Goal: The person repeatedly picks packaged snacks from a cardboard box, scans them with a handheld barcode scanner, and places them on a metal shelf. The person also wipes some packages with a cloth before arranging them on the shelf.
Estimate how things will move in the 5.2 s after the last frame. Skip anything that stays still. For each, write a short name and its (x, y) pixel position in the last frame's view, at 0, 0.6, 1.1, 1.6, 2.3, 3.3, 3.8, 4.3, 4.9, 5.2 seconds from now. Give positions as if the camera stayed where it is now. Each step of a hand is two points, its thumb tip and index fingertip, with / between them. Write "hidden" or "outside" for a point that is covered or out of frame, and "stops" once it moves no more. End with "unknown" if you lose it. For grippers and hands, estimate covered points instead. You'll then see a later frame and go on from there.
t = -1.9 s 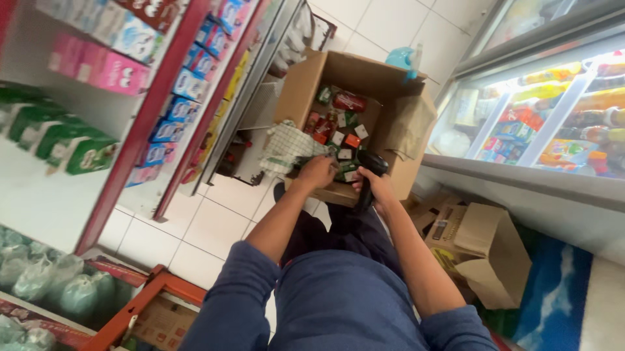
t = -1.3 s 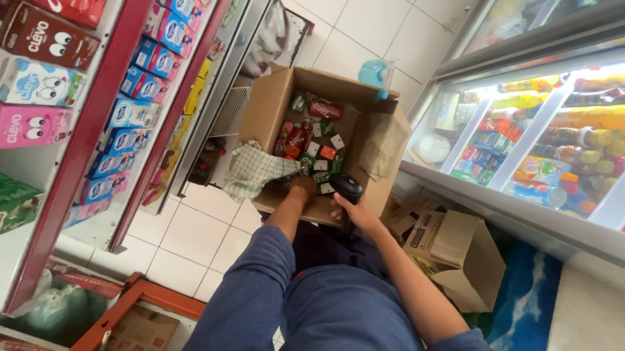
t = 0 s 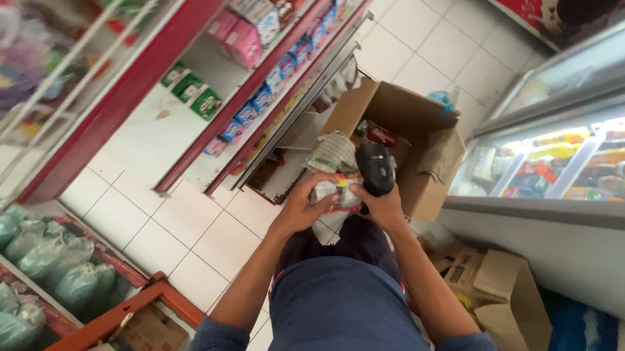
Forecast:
black handheld barcode scanner: (376, 169) (349, 181) (358, 176) (334, 204) (318, 219) (319, 150) (223, 153) (107, 135) (121, 146) (121, 125)
red and white mini jelly pouch: (337, 193) (314, 206) (322, 219) (297, 185) (295, 186) (260, 199) (20, 196) outside (7, 132) (12, 126)
left hand: (334, 199)/(333, 184) (306, 207)/(302, 191) (300, 217)/(300, 211) (282, 191)/(287, 195) (287, 202)/(291, 204) (228, 249)/(209, 231) (37, 261)/outside outside (21, 189)/(29, 175) (40, 186)/(45, 171)
right hand: (353, 189)/(363, 179) (330, 200)/(336, 188) (337, 198)/(342, 185) (328, 226)/(332, 203) (317, 243)/(316, 219) (302, 190)/(291, 150) (195, 180)/(194, 146) (105, 171)/(95, 130) (130, 179)/(110, 132) (130, 165)/(122, 116)

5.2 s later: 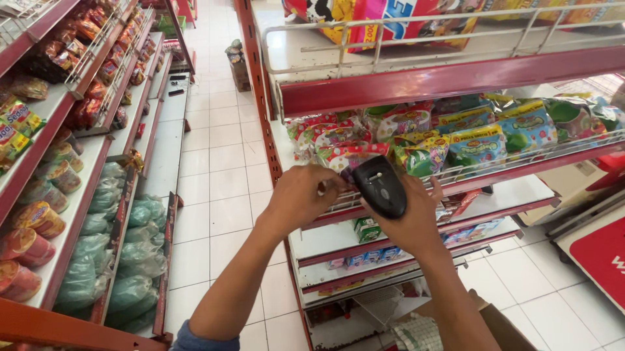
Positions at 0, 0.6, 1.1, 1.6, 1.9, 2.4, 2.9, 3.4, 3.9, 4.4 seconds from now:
black handheld barcode scanner: (378, 186) (375, 192) (431, 213) outside outside (470, 349) (473, 345) (482, 328) (483, 338) (481, 339)
red and white mini jelly pouch: (350, 162) (345, 170) (355, 143) stops
blue pudding pouch with yellow top: hidden hidden hidden hidden hidden hidden hidden (468, 308) (465, 323) (463, 323)
white and green checked cloth: (414, 337) (414, 337) (414, 337) (414, 337) (414, 337) (414, 337) (414, 337) (414, 337) (390, 270) (386, 272)
left hand: (337, 188)/(342, 184) (337, 196)/(330, 193) (355, 213)/(354, 207) (434, 340)/(435, 337) outside/(445, 349) (411, 323)/(409, 320) (407, 325)/(404, 322) (459, 326)/(465, 324) (437, 300)/(441, 289) (420, 302)/(423, 295)
right hand: (365, 205)/(380, 183) (363, 206)/(378, 190) (403, 217)/(415, 196) (457, 350)/outside outside (464, 343)/(458, 345) (468, 340)/(460, 340) (480, 321)/(468, 323) (479, 328)/(471, 337) (476, 329)/(467, 337)

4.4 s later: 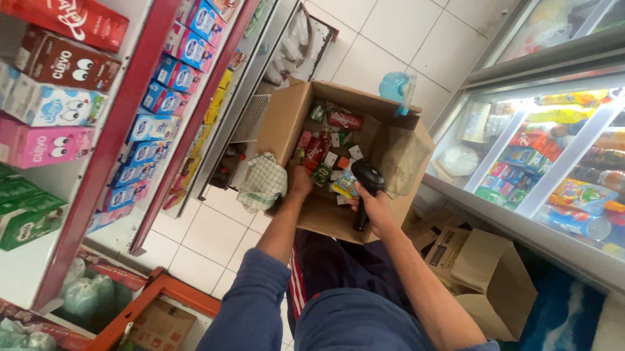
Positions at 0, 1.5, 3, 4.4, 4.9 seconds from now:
black handheld barcode scanner: (367, 183) (344, 244) (283, 318) outside outside
blue pudding pouch with yellow top: (346, 182) (284, 257) (220, 291) outside outside
left hand: (310, 173)/(308, 162) (261, 286)/(218, 251) (229, 314)/(218, 289) outside outside
right hand: (357, 184)/(358, 186) (319, 260)/(327, 240) (282, 344)/(279, 302) outside outside

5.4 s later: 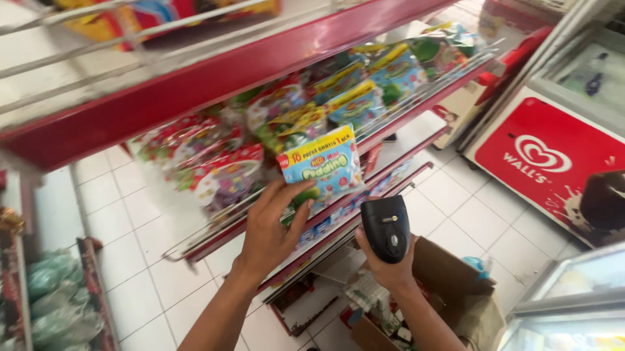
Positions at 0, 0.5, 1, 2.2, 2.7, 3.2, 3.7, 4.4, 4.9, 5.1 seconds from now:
black handheld barcode scanner: (386, 228) (391, 180) (393, 154) (397, 142) (405, 159) (438, 269) (425, 277) (388, 246) (417, 279) (429, 296)
blue pudding pouch with yellow top: (321, 169) (352, 111) (357, 108) (356, 120) (359, 132) hidden hidden hidden hidden hidden
yellow and green mini jelly pouch: hidden hidden hidden hidden hidden hidden hidden hidden (404, 264) (415, 276)
white and green checked cloth: (366, 291) (366, 291) (366, 291) (366, 291) (366, 291) (366, 291) (366, 291) (366, 291) (366, 291) (370, 274)
large open cardboard box: (430, 302) (430, 302) (430, 302) (430, 302) (430, 302) (430, 302) (430, 302) (430, 302) (422, 261) (419, 273)
left hand: (310, 203)/(311, 180) (364, 139)/(362, 125) (366, 134)/(368, 117) (380, 156)/(369, 156) (386, 170)/(379, 151) (420, 262)/(422, 257) (383, 252)/(393, 246) (376, 255)/(391, 242) (384, 266)/(392, 250) (373, 261)/(391, 256)
right hand: (358, 232)/(368, 214) (380, 190)/(396, 161) (392, 168)/(392, 119) (390, 167)/(396, 126) (390, 177)/(399, 139) (426, 270)/(425, 266) (418, 273)/(414, 276) (386, 254)/(397, 243) (410, 276)/(411, 277) (421, 291)/(423, 292)

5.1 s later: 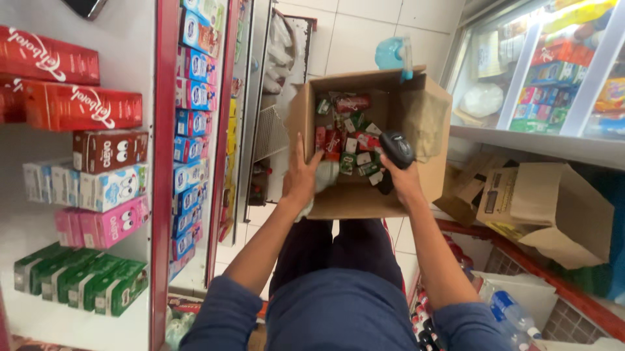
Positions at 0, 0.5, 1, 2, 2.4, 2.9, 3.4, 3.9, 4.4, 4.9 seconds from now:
black handheld barcode scanner: (395, 154) (420, 192) (419, 223) (425, 226) (427, 260) (379, 318) (352, 335) outside outside outside
yellow and green mini jelly pouch: (367, 141) (388, 170) (356, 222) (357, 242) (349, 248) (340, 281) (292, 335) outside outside outside
white and green checked cloth: (318, 179) (314, 173) (314, 206) stops
large open cardboard box: (367, 144) (375, 167) stops
left hand: (306, 176)/(323, 152) (324, 151)/(324, 129) (355, 229)/(353, 208) (327, 236)/(345, 227) (307, 257)/(333, 230) (308, 309)/(323, 270) outside/(277, 332) outside outside outside
right hand: (382, 159)/(387, 151) (404, 192)/(412, 175) (412, 224)/(401, 207) (398, 243)/(402, 225) (404, 278)/(404, 265) (378, 344)/(381, 327) outside/(338, 337) outside outside outside

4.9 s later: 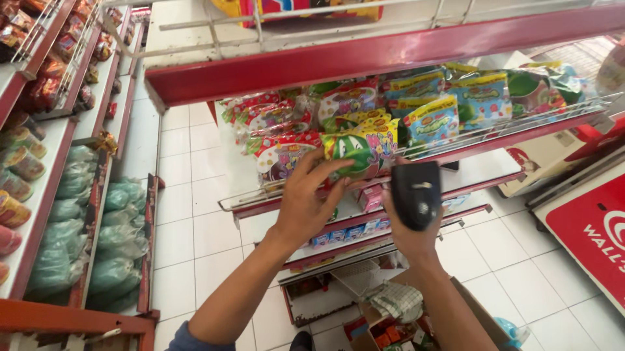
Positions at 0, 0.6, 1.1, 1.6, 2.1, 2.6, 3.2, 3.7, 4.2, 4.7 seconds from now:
black handheld barcode scanner: (416, 194) (398, 156) (396, 156) (389, 158) (388, 164) (473, 209) (498, 321) (514, 306) (565, 293) (565, 293)
yellow and green mini jelly pouch: (361, 151) (370, 121) (369, 126) (362, 123) (361, 126) (373, 114) hidden hidden hidden hidden
large open cardboard box: (430, 320) (430, 320) (430, 320) (430, 320) (430, 320) (430, 320) (455, 309) (457, 303) (460, 286) (473, 288)
left hand: (342, 183)/(347, 160) (357, 156)/(367, 136) (359, 161)/(359, 159) (355, 168)/(355, 149) (354, 173)/(358, 142) (402, 225)/(405, 219) (421, 339)/(397, 339) (446, 340)/(437, 348) (457, 348)/(455, 347) (463, 336)/(446, 335)
right hand: (384, 195)/(400, 170) (381, 174)/(398, 142) (376, 174)/(393, 145) (370, 176)/(391, 144) (369, 181)/(384, 153) (416, 226)/(417, 216) (443, 334)/(439, 340) (454, 324)/(458, 319) (499, 345)/(516, 348) (504, 342)/outside

